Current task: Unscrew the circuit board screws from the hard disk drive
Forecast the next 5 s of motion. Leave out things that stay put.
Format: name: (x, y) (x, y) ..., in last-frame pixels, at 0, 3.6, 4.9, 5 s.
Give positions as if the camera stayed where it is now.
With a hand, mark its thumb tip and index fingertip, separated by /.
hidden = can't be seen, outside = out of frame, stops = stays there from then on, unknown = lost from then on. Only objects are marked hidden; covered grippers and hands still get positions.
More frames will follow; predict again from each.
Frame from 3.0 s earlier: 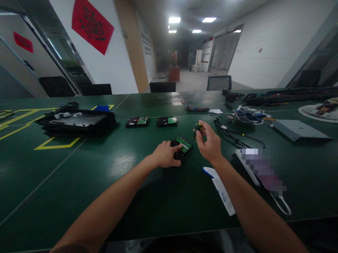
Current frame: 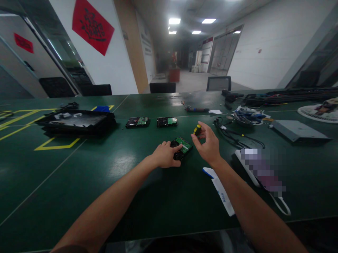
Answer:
yellow and black screwdriver: (196, 131) (193, 143) (199, 131) (199, 131)
right hand: (194, 135)/(199, 122) (188, 143)/(190, 144) (197, 135)/(198, 123) (198, 135)/(200, 122)

